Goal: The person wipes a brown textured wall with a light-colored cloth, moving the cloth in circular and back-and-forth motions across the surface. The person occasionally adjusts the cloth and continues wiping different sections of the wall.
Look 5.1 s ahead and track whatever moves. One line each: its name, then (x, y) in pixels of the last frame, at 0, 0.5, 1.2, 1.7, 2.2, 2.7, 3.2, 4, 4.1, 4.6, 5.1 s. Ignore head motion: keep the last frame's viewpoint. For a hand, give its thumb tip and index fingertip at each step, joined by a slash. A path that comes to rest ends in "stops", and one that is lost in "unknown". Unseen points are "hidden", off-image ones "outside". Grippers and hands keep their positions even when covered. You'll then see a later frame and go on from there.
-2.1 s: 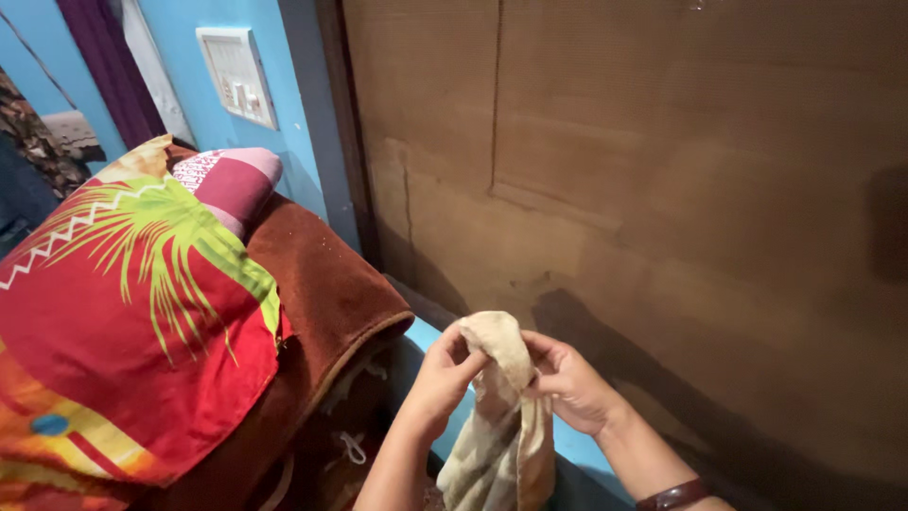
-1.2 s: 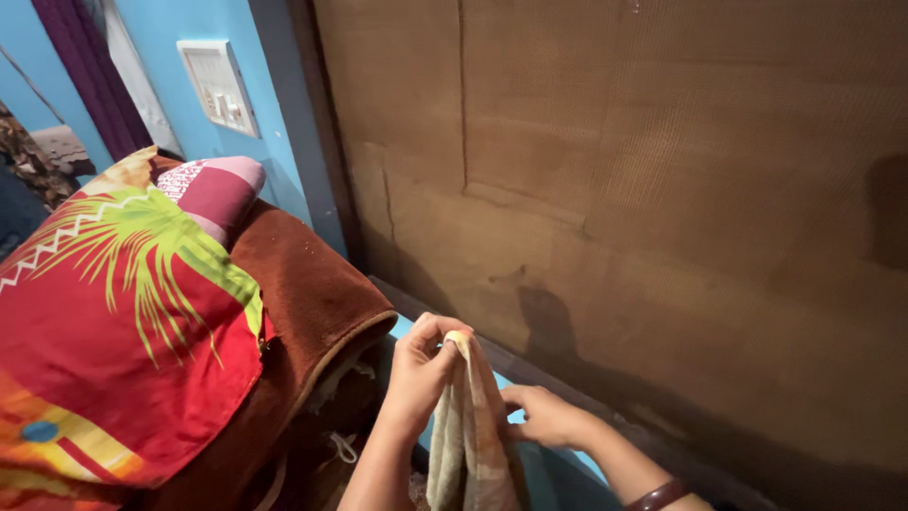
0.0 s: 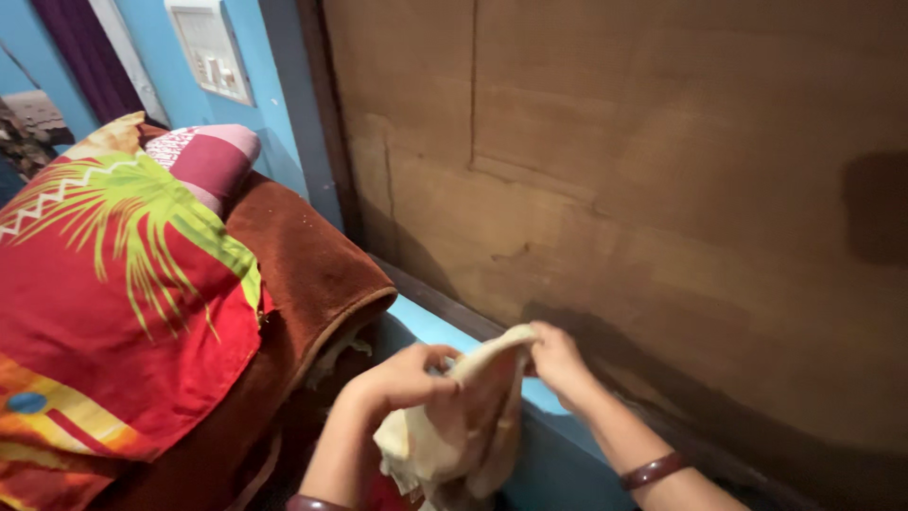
cream cloth with orange patches: (461, 419) (458, 400) (571, 455) (564, 428) (560, 449) (546, 437) (544, 430) (550, 466) (544, 460) stops
left hand: (453, 390)/(464, 364) (468, 355)/(457, 328) (485, 382)/(481, 363) (464, 378)/(465, 353) (462, 387)/(461, 371) (464, 373)/(470, 350) (458, 371)/(464, 352) (449, 385)/(456, 365) (440, 383)/(447, 366) (439, 386)/(448, 367) (461, 390)/(467, 377)
right hand: (532, 346)/(511, 335) (488, 356)/(506, 311) (553, 379)/(546, 351) (555, 353)/(540, 316) (561, 376)/(561, 357) (528, 363)/(525, 352) (513, 353)/(510, 332) (544, 404)/(545, 389) (531, 392)/(532, 382) (539, 397)/(542, 393) (523, 390)/(527, 390)

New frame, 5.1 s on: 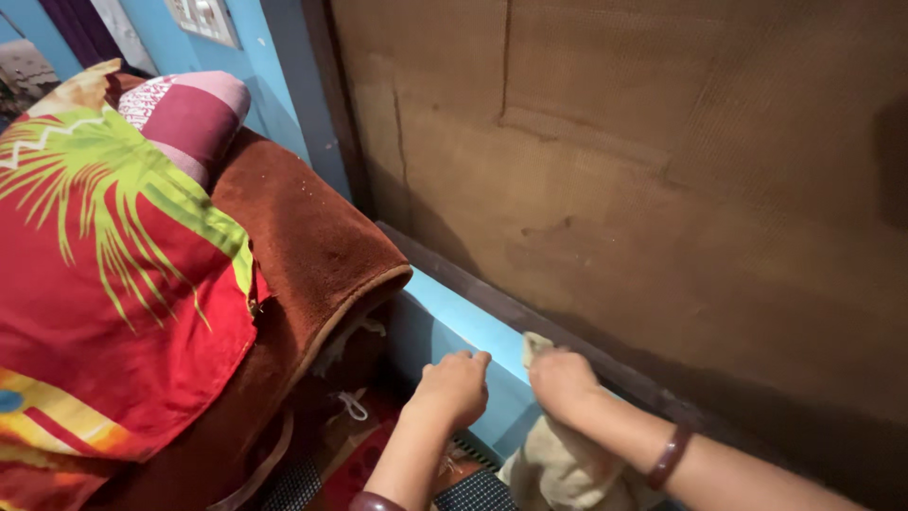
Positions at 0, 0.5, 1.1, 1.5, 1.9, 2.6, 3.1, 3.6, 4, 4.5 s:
cream cloth with orange patches: (565, 447) (562, 437) (546, 441) (559, 446) (573, 461) (480, 348) (489, 193) outside hidden hidden
left hand: (476, 384)/(482, 367) (475, 372)/(483, 348) (454, 379)/(465, 359) (449, 375)/(460, 350) (461, 374)/(465, 347) (476, 339)/(461, 303) (408, 76)/(397, 44) outside unknown
right hand: (541, 378)/(545, 377) (526, 365)/(531, 365) (515, 369)/(518, 366) (527, 372)/(531, 371) (549, 393)/(551, 392) (474, 366)/(485, 301) (537, 257)/(527, 200) outside unknown

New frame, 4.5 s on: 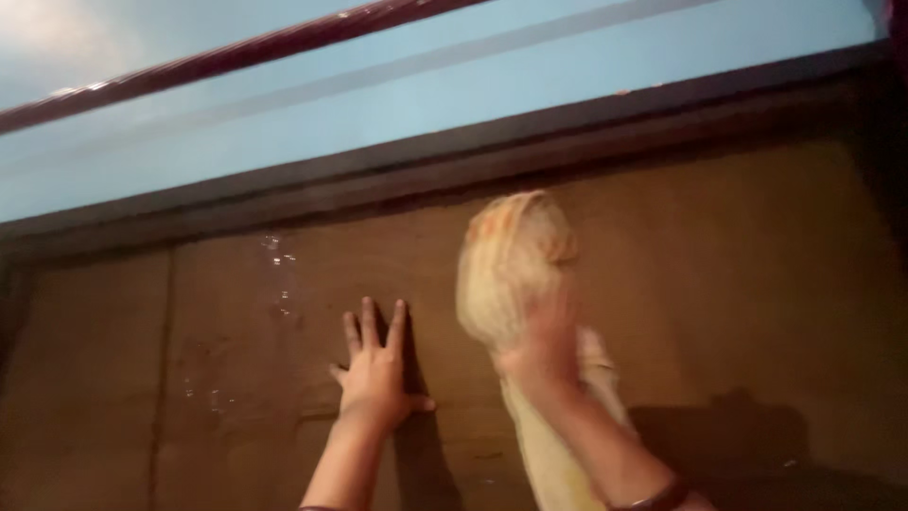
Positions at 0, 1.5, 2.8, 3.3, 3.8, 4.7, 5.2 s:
cream cloth with orange patches: (528, 312) (604, 304) (624, 279) (627, 362) (599, 461) outside outside
left hand: (430, 410)/(399, 300) (450, 411)/(414, 314) (638, 359)/(589, 258) (662, 402)/(612, 305) outside/(464, 443) outside outside
right hand: (483, 304)/(475, 263) (604, 238)/(661, 195) (665, 294)/(630, 275) (667, 412)/(634, 382) (578, 462)/(605, 415) (614, 507)/(625, 451) outside/(458, 480)

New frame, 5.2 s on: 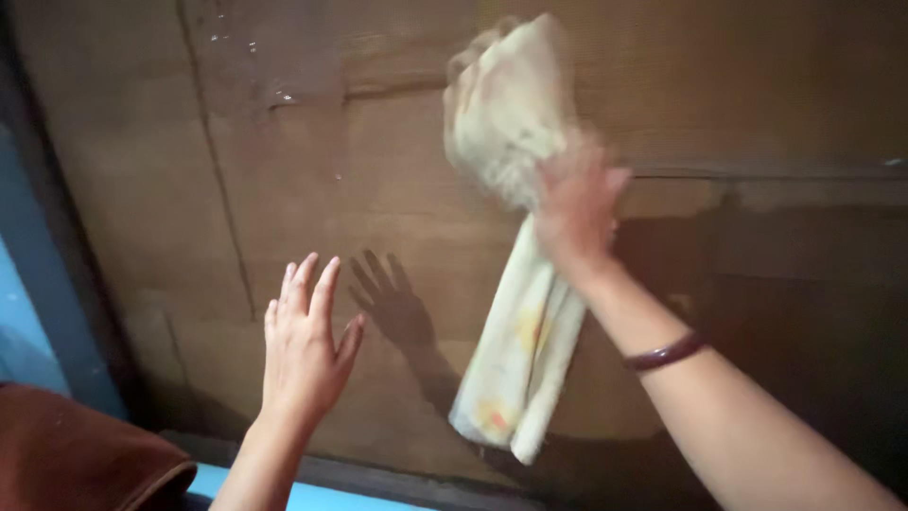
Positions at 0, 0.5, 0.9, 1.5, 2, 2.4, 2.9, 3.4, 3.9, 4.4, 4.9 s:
cream cloth with orange patches: (522, 220) (440, 356) (411, 361) (395, 314) (457, 302) (505, 388) (568, 411) (725, 348) (796, 296) (547, 260) (385, 430)
left hand: (361, 320)/(331, 260) (318, 412)/(285, 363) (302, 461)/(257, 423) (309, 459)/(261, 421) (342, 470)/(312, 418) (406, 431)/(378, 372) (517, 380)/(498, 313) (563, 364)/(553, 296) (512, 369)/(493, 310) (373, 402)/(342, 344) (261, 488)/(211, 443)
right hand: (529, 166)/(559, 129) (419, 342)/(416, 319) (393, 354)/(405, 342) (392, 301)/(405, 274) (476, 280)/(471, 241) (509, 362)/(502, 350) (575, 392)/(564, 376) (693, 340)/(736, 310) (792, 259)/(877, 210) (558, 221)/(587, 189) (363, 383)/(365, 356)

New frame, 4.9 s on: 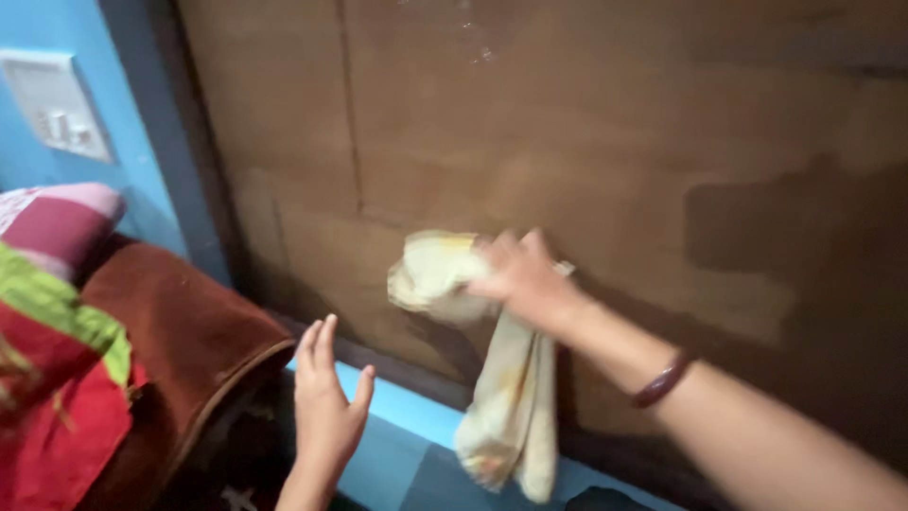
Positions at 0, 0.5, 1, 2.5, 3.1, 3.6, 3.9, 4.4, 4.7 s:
cream cloth with orange patches: (494, 334) (437, 309) (436, 189) (363, 407) (386, 407) (409, 419) (423, 433) (446, 438) (420, 419)
left hand: (371, 362)/(330, 310) (355, 371)/(301, 327) (339, 366)/(283, 326) (307, 395)/(270, 353) (294, 430)/(272, 378) (345, 462)/(337, 402) (345, 456)/(337, 400) (342, 458)/(332, 406) (349, 455)/(340, 405)
right hand: (478, 283)/(480, 256) (433, 289)/(442, 274) (452, 129)/(441, 71) (377, 412)/(354, 401) (402, 390)/(382, 384) (404, 408)/(383, 393) (429, 407)/(409, 399) (455, 422)/(435, 410) (413, 406)/(399, 394)

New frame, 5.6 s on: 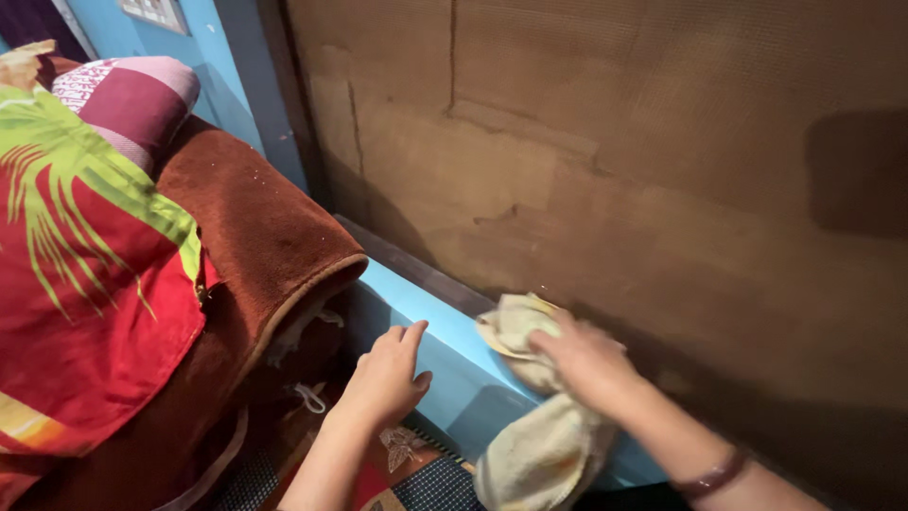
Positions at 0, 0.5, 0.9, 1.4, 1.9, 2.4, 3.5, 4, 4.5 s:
cream cloth with orange patches: (539, 386) (442, 334) (444, 344) (429, 329) (435, 333) (483, 321) (510, 335) (481, 374) (496, 345)
left hand: (427, 379)/(422, 323) (403, 335)/(376, 277) (387, 345)/(366, 294) (378, 348)/(368, 311) (368, 352)/(362, 321) (407, 350)/(402, 315) (446, 312)/(436, 283) (466, 282)/(456, 270) (472, 298)/(467, 281)
right hand: (549, 360)/(531, 348) (465, 319)/(448, 303) (456, 329)/(425, 306) (452, 306)/(425, 289) (467, 305)/(430, 282) (509, 311)/(490, 275) (525, 315)/(527, 284) (464, 329)/(459, 294) (560, 261)/(508, 258)

